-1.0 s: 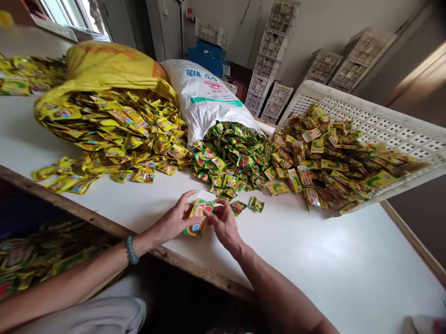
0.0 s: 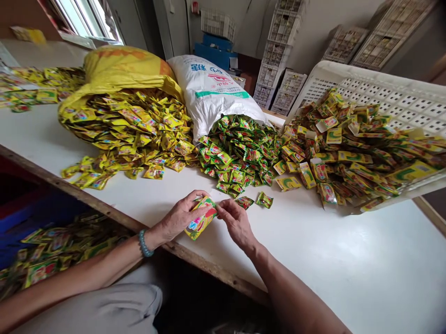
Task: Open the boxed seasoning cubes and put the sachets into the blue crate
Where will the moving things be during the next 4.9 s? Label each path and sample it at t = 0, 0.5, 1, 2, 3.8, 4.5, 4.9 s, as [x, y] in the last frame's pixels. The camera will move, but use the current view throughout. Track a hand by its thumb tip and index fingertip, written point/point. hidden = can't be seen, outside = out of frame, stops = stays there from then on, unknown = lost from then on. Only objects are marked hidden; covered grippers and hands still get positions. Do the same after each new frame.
yellow-green watermelon-print box: [201, 218] [200, 220] [201, 223] [196, 227] hidden hidden hidden
yellow-green watermelon-print box: [289, 182] [289, 182] [289, 182] [289, 182] [289, 182] [287, 183] [206, 205]
left hand: [212, 207]/[208, 198] [211, 212]/[204, 200] [213, 213]/[211, 205] [209, 216]/[210, 206] unknown
right hand: [217, 207]/[218, 212] [217, 205]/[214, 210] [216, 210]/[210, 208] [212, 214]/[208, 214] [207, 209]/[204, 212] [283, 188]/[281, 189] [221, 189]/[220, 197]

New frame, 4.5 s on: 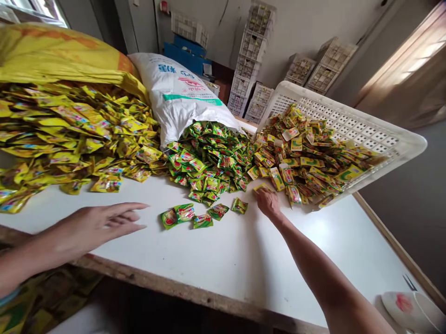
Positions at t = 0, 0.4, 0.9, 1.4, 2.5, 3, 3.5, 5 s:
yellow-green watermelon-print box: [261, 189] [172, 222] [79, 242] [85, 236] [185, 241] [187, 242] [183, 236] [175, 253]
small yellow-green sachet: [239, 206] [239, 206] [239, 206] [239, 206] [239, 206] [239, 206] [240, 207] [198, 226]
left hand: [153, 223]/[152, 210] [183, 219]/[186, 204] [117, 222]/[121, 221] [118, 221]/[122, 218] [197, 232]/[198, 225] [199, 232]/[198, 228] [194, 227]/[192, 219] [195, 241]/[197, 229]
right hand: [258, 194]/[256, 196] [194, 201]/[193, 209] [119, 151]/[127, 136] [141, 189]/[138, 184] [202, 224]/[203, 224] [201, 228]/[206, 221] [239, 203]/[244, 199] [194, 230]/[199, 228]

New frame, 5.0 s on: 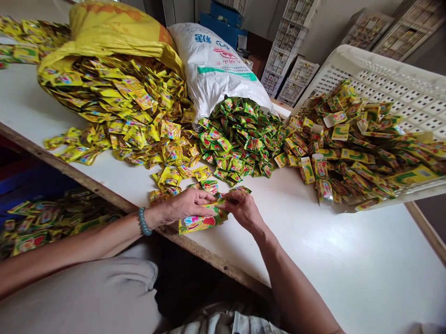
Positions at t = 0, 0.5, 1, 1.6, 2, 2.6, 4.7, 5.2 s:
yellow-green watermelon-print box: [199, 219] [198, 213] [199, 208] [200, 205] [198, 204] [198, 203] hidden hidden
left hand: [217, 212]/[219, 203] [215, 205]/[217, 192] [214, 201]/[218, 188] [214, 197]/[217, 188] [213, 192]/[214, 183] [211, 193]/[209, 184] unknown
right hand: [217, 203]/[221, 202] [219, 206]/[227, 206] [222, 195]/[226, 198] [220, 193]/[217, 195] [210, 196]/[211, 198] [214, 194]/[216, 192] [291, 162]/[290, 160] [302, 175]/[301, 175]

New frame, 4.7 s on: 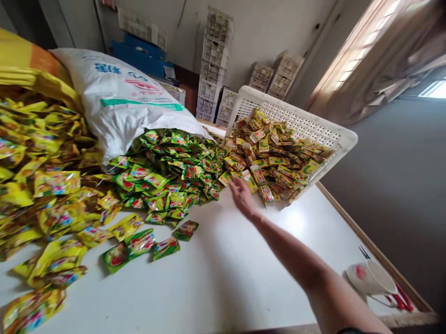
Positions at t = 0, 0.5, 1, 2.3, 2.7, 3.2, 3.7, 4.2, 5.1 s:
yellow sachet: hidden hidden hidden [140, 309] [140, 309] [140, 309] [140, 309] [140, 309] [226, 246]
green watermelon sachet: hidden hidden hidden [179, 257] [190, 245] [195, 246] [189, 249] [184, 252] [237, 235]
right hand: [230, 182]/[230, 179] [246, 188]/[246, 187] [225, 244]/[226, 214] [176, 259]/[173, 256] [182, 253]/[186, 242] [182, 254]/[195, 242] unknown

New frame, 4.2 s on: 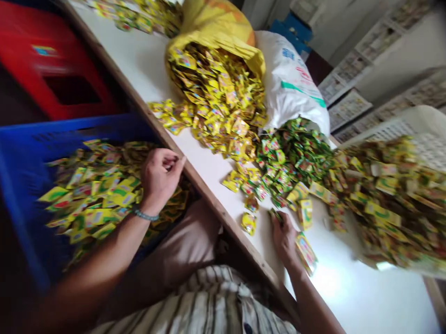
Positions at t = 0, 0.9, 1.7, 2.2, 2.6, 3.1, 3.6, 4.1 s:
yellow-green watermelon-print box: [305, 252] [305, 252] [308, 256] [298, 233] [299, 238] [305, 237] [305, 236] [309, 233]
yellow sachet: [248, 223] [313, 240] [339, 239] [326, 237] [315, 234] hidden hidden hidden
green watermelon sachet: [277, 216] [329, 243] [353, 247] [340, 243] [327, 242] [329, 238] hidden hidden
left hand: [185, 162]/[177, 159] [324, 242]/[318, 236] [317, 266]/[322, 248] [320, 243]/[308, 232] [324, 247]/[311, 234] [327, 245]/[318, 231] [330, 243]/[319, 229] [327, 236]/[319, 220]
right hand: [275, 216]/[275, 216] [326, 244]/[321, 237] [350, 243]/[344, 239] [339, 242]/[332, 237] [322, 241]/[321, 238] [334, 238]/[325, 239] [331, 235]/[322, 236] [335, 238]/[325, 231]

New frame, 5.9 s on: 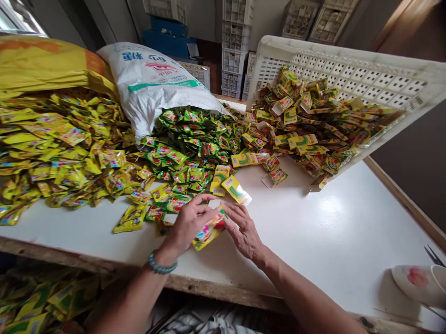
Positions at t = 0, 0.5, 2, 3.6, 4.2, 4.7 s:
yellow-green watermelon-print box: [236, 190] [215, 198] [192, 221] [61, 294] [149, 264] [155, 267]
yellow sachet: hidden hidden hidden [123, 217] [168, 221] [173, 232]
left hand: [218, 210]/[213, 203] [141, 226]/[124, 203] [183, 236]/[197, 218] [77, 263]/[92, 251] [158, 240]/[166, 230] [169, 249]/[174, 232]

